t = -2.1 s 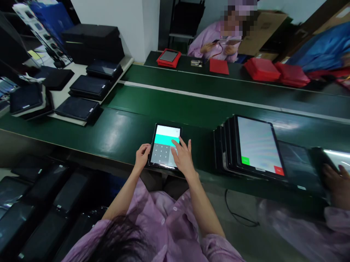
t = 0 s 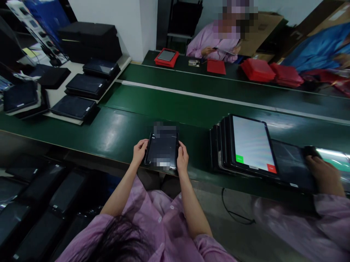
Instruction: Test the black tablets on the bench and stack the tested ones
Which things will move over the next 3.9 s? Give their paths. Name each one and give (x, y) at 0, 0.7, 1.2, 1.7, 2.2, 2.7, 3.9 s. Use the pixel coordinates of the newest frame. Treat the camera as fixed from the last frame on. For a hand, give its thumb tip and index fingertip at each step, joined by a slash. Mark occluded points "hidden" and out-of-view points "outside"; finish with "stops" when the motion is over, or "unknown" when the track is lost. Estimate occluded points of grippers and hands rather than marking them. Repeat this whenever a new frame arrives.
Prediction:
left hand: (147, 141)/(149, 144) (150, 130)/(151, 132) (150, 132)/(151, 135) stops
right hand: (181, 147)/(179, 142) (180, 147)/(178, 142) (180, 147)/(178, 142) (180, 147)/(178, 142) (173, 146)/(178, 136) (172, 137)/(173, 128) (177, 142)/(175, 135)

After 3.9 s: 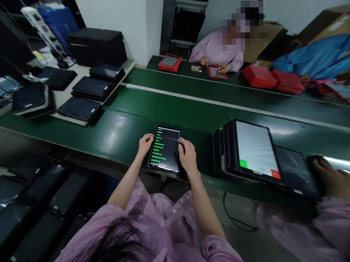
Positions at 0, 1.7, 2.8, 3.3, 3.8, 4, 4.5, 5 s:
black tablet: (166, 149) (265, 145) stops
left hand: (153, 136)/(154, 139) (182, 135)/(179, 132) (149, 145)/(152, 148) stops
right hand: (180, 145)/(178, 139) (297, 143)/(297, 142) (171, 148)/(178, 139) (169, 149)/(177, 136) (170, 157)/(179, 143) (168, 165)/(179, 145) (168, 161)/(177, 144) (169, 157)/(177, 144)

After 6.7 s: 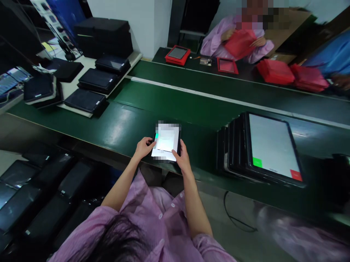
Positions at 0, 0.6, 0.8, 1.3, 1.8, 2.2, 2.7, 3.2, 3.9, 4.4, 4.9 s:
left hand: (154, 142)/(153, 141) (149, 140)/(153, 142) (149, 140)/(153, 143) (150, 140)/(153, 143) (150, 140)/(154, 143) (152, 139)/(154, 141) (156, 139)/(154, 138) (150, 137)/(155, 139) (150, 137)/(155, 139) (156, 126)/(157, 129) (155, 124)/(157, 127)
right hand: (173, 150)/(181, 139) (182, 138)/(184, 131) (180, 139)/(182, 132) (180, 141)/(182, 133) (176, 141)/(172, 137) (176, 141)/(173, 136) (174, 142)/(172, 136) (175, 141)/(173, 137) (181, 139)/(184, 132) (183, 138)/(183, 134) (182, 138)/(182, 135)

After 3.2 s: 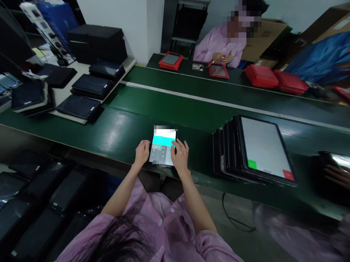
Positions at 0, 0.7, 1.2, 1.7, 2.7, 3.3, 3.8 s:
left hand: (147, 142)/(151, 144) (147, 142)/(151, 144) (152, 130)/(153, 133) (152, 129)/(153, 132) (151, 130)/(153, 131) (154, 129)/(153, 133) (151, 135)/(152, 138)
right hand: (171, 146)/(170, 142) (177, 143)/(181, 136) (179, 142)/(180, 138) (179, 143)/(178, 139) (172, 145)/(178, 137) unknown

